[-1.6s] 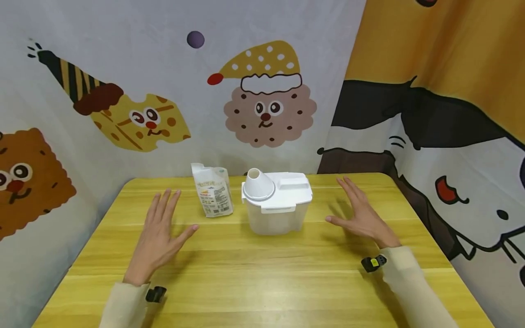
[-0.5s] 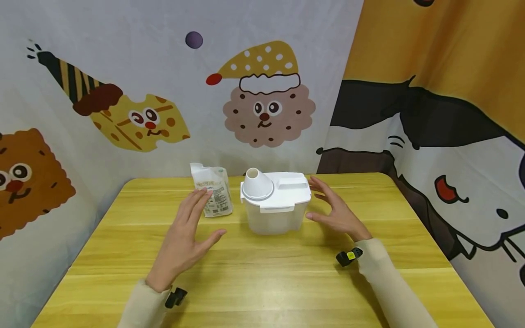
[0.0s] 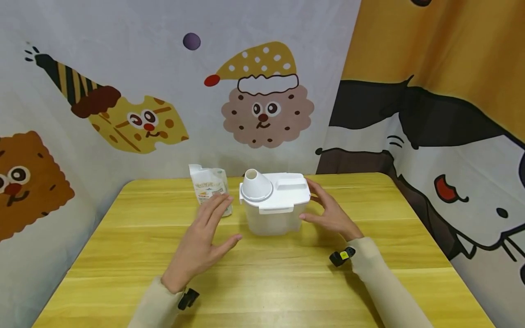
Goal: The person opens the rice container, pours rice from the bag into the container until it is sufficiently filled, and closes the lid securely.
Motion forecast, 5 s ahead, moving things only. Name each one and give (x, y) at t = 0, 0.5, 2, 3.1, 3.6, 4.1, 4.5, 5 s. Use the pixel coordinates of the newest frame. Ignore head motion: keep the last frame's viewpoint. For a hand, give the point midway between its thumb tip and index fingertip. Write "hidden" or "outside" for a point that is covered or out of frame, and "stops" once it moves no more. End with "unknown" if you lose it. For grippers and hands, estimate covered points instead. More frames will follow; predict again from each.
left hand: (238, 218) (261, 221) (284, 214) (285, 204) (290, 209) (286, 206) stops

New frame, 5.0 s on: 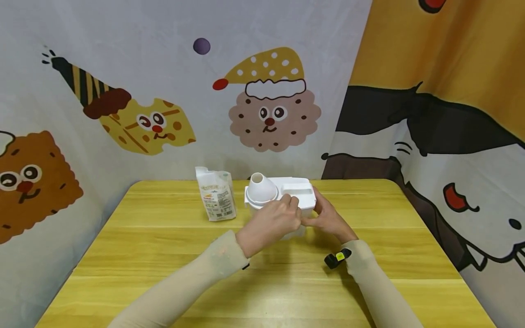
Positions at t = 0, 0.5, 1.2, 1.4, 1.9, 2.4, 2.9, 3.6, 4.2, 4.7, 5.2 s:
left hand: (291, 210) (290, 219) (288, 212) (281, 202) (263, 182) (261, 184) (265, 193) (267, 193) (269, 196) (276, 201) (278, 203)

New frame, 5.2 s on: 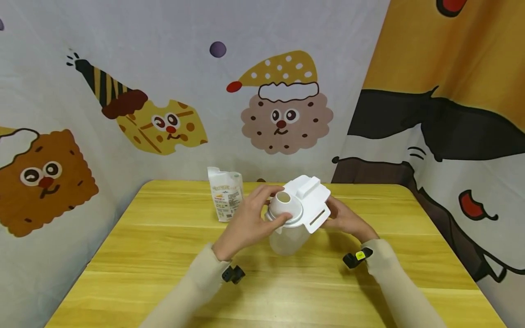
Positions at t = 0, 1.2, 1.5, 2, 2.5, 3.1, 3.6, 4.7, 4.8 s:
left hand: (290, 204) (285, 218) (283, 218) (283, 215) (281, 212) (281, 212) (280, 212) (286, 218) (288, 213)

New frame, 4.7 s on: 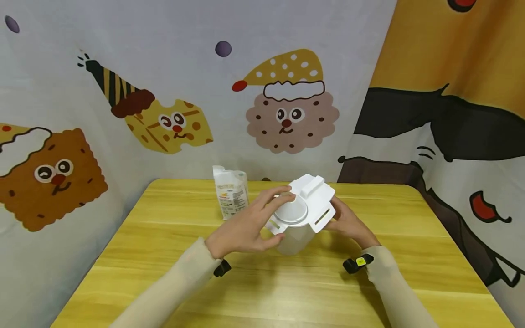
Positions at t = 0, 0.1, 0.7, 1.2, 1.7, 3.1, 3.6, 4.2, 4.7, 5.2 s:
left hand: (290, 217) (292, 212) (292, 202) (293, 203) (298, 206) (301, 211) (306, 213) (303, 214) (303, 216) (309, 218)
right hand: (317, 207) (317, 207) (320, 208) (320, 206) (319, 204) (318, 210) (318, 208) (321, 218) (315, 220) (315, 222)

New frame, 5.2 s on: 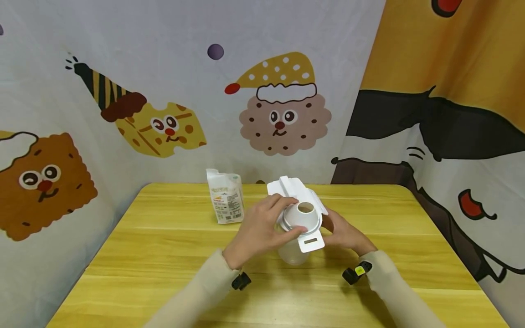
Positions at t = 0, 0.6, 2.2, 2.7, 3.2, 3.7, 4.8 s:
left hand: (303, 219) (292, 218) (297, 223) (287, 226) (285, 225) (283, 219) (285, 220)

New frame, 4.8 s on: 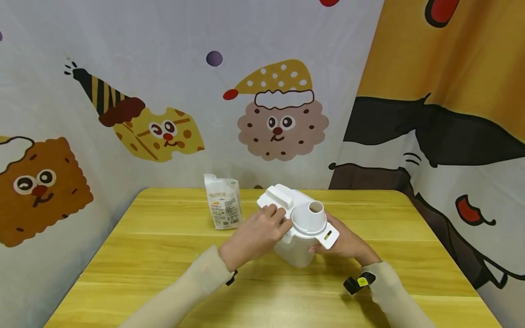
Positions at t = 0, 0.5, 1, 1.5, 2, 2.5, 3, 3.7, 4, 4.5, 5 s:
left hand: (282, 225) (278, 230) (285, 229) (284, 223) (288, 228) (286, 225) (276, 202) (274, 202) (276, 206) (275, 206) (276, 211)
right hand: (311, 231) (311, 232) (311, 233) (311, 230) (315, 232) (315, 231) (313, 232) (316, 225) (318, 220) stops

